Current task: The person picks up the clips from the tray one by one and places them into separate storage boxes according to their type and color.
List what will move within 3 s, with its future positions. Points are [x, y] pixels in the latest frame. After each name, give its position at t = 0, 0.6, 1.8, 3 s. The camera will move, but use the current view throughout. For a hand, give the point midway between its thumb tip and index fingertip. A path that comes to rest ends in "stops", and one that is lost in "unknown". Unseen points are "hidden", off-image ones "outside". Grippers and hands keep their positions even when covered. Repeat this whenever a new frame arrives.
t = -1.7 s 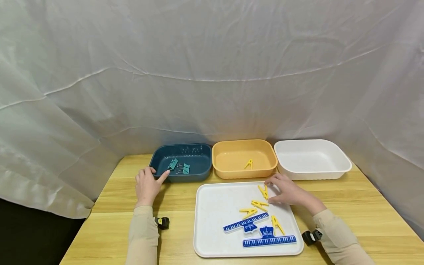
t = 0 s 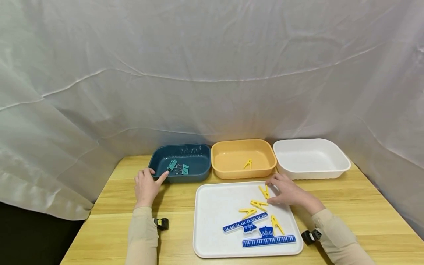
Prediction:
yellow clothespin: [265, 192] [264, 192] [261, 185] [256, 168]
right hand: [267, 193] [267, 192] [263, 184] [258, 168]

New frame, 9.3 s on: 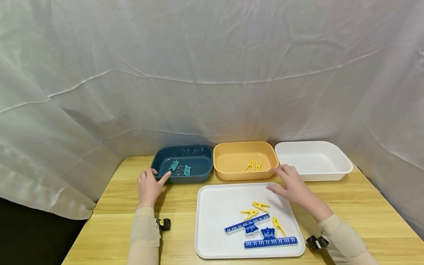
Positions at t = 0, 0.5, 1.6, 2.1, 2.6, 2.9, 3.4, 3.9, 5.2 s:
yellow clothespin: [278, 225] [278, 225] [278, 225] [278, 225] [277, 225] [277, 225] [278, 223] [279, 220] [279, 206]
right hand: [270, 179] [273, 188] [278, 214] [278, 224] [279, 227] [280, 227] [280, 225] [280, 223] [281, 208]

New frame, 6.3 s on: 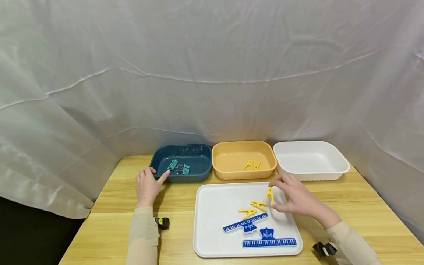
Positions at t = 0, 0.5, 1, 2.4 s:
yellow clothespin: [270, 195] [263, 193] [256, 189] [245, 177]
right hand: [271, 196] [265, 195] [257, 191] [247, 179]

